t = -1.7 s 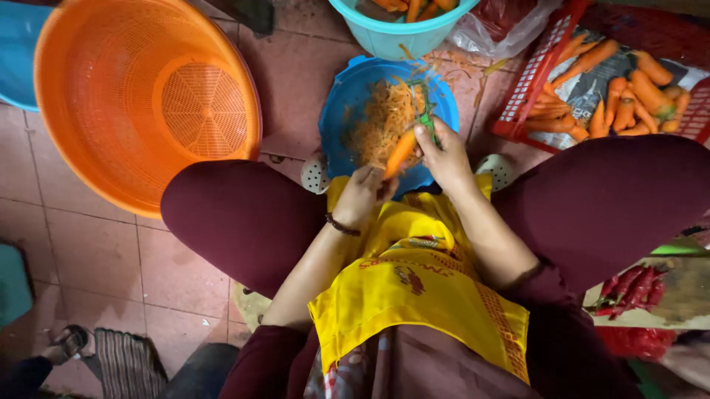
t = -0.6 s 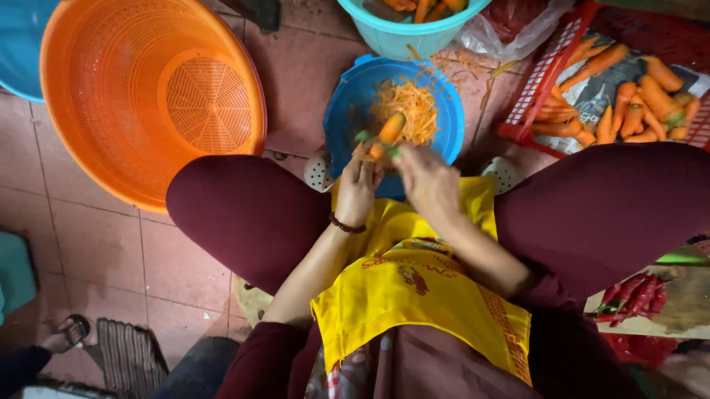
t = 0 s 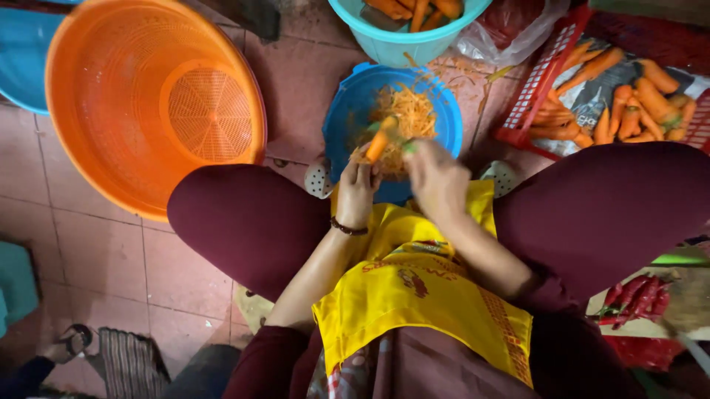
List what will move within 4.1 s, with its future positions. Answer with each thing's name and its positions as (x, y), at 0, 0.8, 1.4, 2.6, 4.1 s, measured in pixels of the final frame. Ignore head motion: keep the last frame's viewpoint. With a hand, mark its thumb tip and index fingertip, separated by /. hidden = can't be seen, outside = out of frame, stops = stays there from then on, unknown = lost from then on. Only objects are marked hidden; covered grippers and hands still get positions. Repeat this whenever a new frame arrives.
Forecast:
green vegetable peeler: (397, 142) (380, 149) (389, 142) (393, 131) (428, 118)
short straight carrot: (380, 140) (380, 136) (373, 138) (379, 146) (400, 154)
left hand: (365, 163)/(375, 148) (360, 162)/(373, 148) (357, 161)/(369, 148) (365, 157)/(375, 152) (386, 167)/(393, 180)
right hand: (408, 152)/(415, 147) (396, 159)/(403, 156) (401, 153)/(406, 146) (406, 153)/(408, 144) (414, 137)/(418, 147)

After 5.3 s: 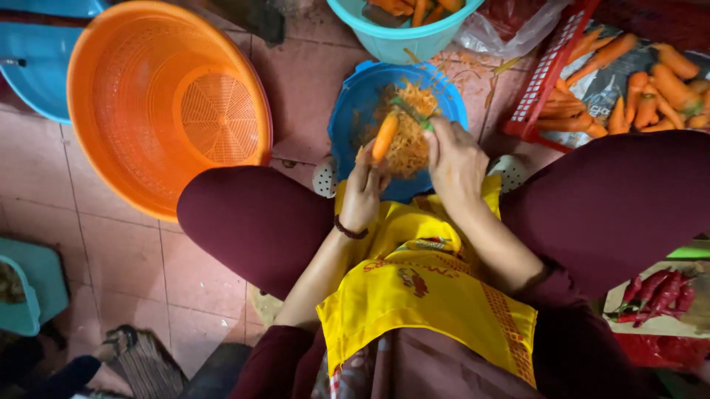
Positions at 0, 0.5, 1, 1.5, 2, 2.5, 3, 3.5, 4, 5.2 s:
green vegetable peeler: (413, 114) (376, 153) (410, 115) (411, 130) (384, 142) (420, 116) (376, 153) (424, 113) (380, 157) (417, 113)
left hand: (375, 164)/(378, 135) (373, 158)/(380, 139) (373, 161)/(383, 140) (364, 155)/(380, 149) (369, 156)/(384, 158) (367, 154)/(374, 175) (362, 154)/(369, 162) (371, 160)/(383, 158) (368, 158)/(378, 148) (365, 153)/(382, 162)
right hand: (419, 137)/(427, 133) (401, 159)/(407, 154) (420, 138)/(425, 135) (419, 151)/(423, 144) (404, 156)/(410, 156) (426, 139)/(430, 133) (398, 160)/(405, 154) (428, 134)/(430, 127) (405, 163)/(410, 157) (424, 138)/(429, 130)

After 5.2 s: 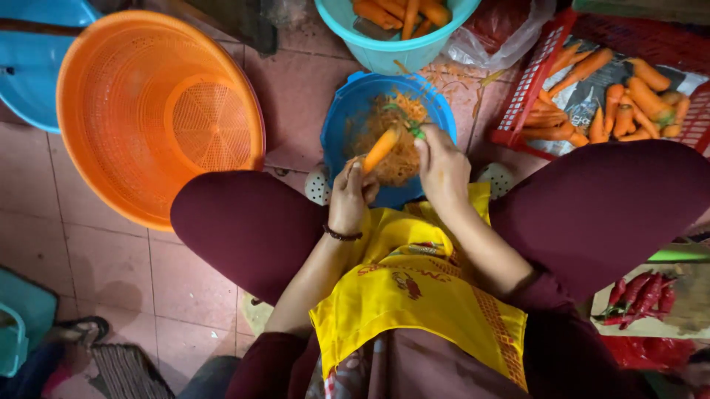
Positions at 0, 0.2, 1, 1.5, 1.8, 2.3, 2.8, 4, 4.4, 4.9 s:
green vegetable peeler: (406, 121) (370, 158) (381, 156) (403, 139) (410, 137) (548, 7) (624, 115) (533, 104) (389, 165) (398, 149)
short straight carrot: (380, 150) (378, 145) (378, 153) (375, 158) (386, 169) outside hidden hidden hidden hidden
carrot with bent thick end: (549, 132) (549, 132) (549, 132) (549, 132) (549, 132) (549, 132) (549, 132) (491, 101) (373, 162) (382, 175)
left hand: (356, 160)/(372, 168) (355, 162)/(370, 160) (370, 170)/(374, 159) (371, 167)/(379, 171) (375, 163)/(381, 188) (389, 168)/(386, 157) (400, 167)/(399, 170) (398, 165)/(402, 146) (374, 170)/(376, 161) (373, 185)/(376, 166)
right hand: (413, 145)/(417, 137) (392, 167)/(398, 159) (396, 169)/(404, 159) (423, 158)/(426, 149) (397, 158)/(408, 156) (516, 16)/(521, 10) (609, 135)/(611, 135) (509, 128)/(528, 125) (406, 174)/(403, 163) (411, 167)/(411, 161)

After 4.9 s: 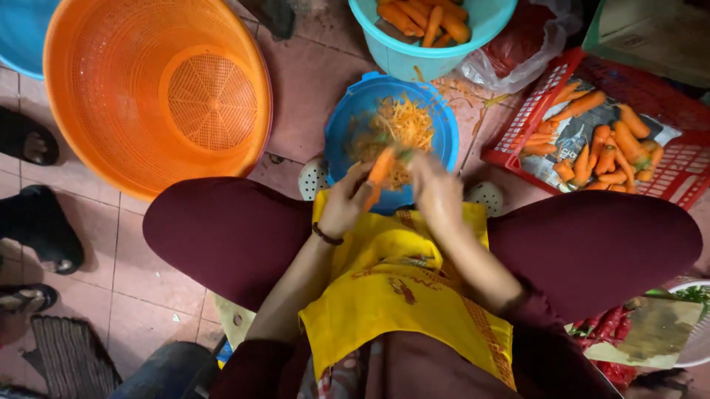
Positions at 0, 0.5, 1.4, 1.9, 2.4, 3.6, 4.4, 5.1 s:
green vegetable peeler: (397, 151) (397, 163) (414, 132) (379, 168) (414, 137) (380, 161) (413, 136) (416, 136)
carrot with bent thick end: (378, 175) (372, 163) (385, 163) (380, 155) stops
right hand: (409, 170)/(409, 163) (410, 174)/(409, 164) (422, 159)/(422, 154) (399, 176)/(403, 176) (417, 162)/(420, 156) (400, 179)/(400, 170) (417, 163)/(424, 151) (420, 160)/(428, 152)

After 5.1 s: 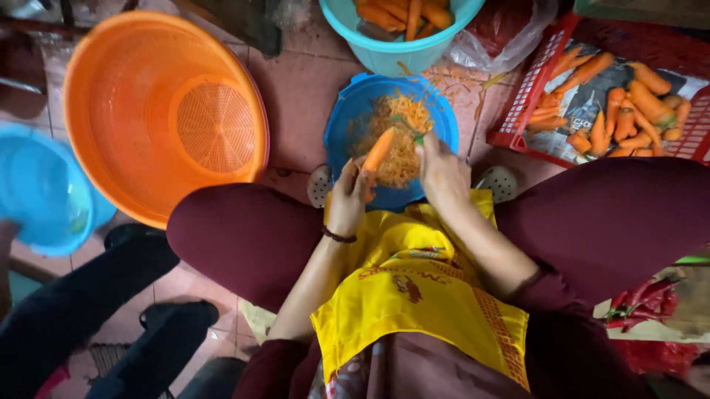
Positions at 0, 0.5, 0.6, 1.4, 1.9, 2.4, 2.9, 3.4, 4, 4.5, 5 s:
green vegetable peeler: (409, 130) (381, 156) (410, 126) (399, 139) (410, 126) (376, 159) (414, 126) (376, 159) (411, 133) (373, 165) (378, 167)
carrot with bent thick end: (376, 156) (377, 160) (377, 154) (376, 153) (381, 157) (380, 151) (383, 161) (373, 162) (386, 174) (376, 165) (385, 198)
left hand: (366, 171)/(367, 157) (378, 181)/(369, 155) (374, 179)/(369, 157) (375, 177)/(367, 159) (374, 182)/(372, 163) (371, 174)/(366, 161) (364, 164)/(374, 180) (353, 162)/(369, 169) (359, 168)/(367, 178) (358, 171)/(358, 161) (361, 167)/(352, 153)
right hand: (416, 154)/(424, 145) (397, 170)/(407, 168) (415, 155)/(422, 146) (407, 162)/(417, 149) (414, 151)/(422, 148) (395, 169)/(401, 163) (417, 151)/(424, 149) (391, 170)/(397, 165) (406, 149)/(410, 132) (391, 170)/(390, 161) (374, 202)/(381, 165)

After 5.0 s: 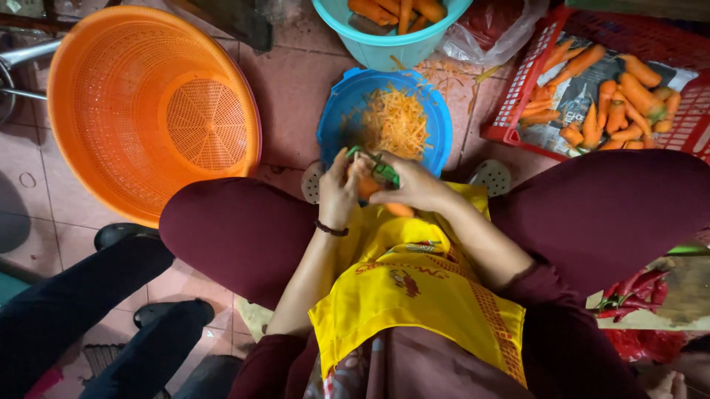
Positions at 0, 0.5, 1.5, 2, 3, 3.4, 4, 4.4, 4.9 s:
green vegetable peeler: (375, 165) (412, 127) (382, 135) (383, 148) (376, 152) (386, 131) (387, 126) (401, 118) (357, 167)
carrot with bent thick end: (383, 196) (386, 166) (364, 157) (364, 148) (367, 146) (373, 152) (373, 151) (377, 153) (358, 145)
left hand: (358, 165)/(348, 152) (376, 179)/(379, 166) (361, 173)/(360, 158) (346, 161)/(363, 168) (363, 175)/(357, 158) (367, 176)/(364, 158) (358, 168)/(370, 163) (353, 167)/(366, 176) (342, 168)/(353, 175)
right hand: (372, 201)/(378, 163) (394, 141)/(403, 128) (395, 155)/(398, 155) (388, 167)/(394, 166) (390, 164)/(392, 158) (401, 147)/(403, 139) (399, 145)/(401, 142) (409, 139)/(410, 133) (378, 168)/(383, 163)

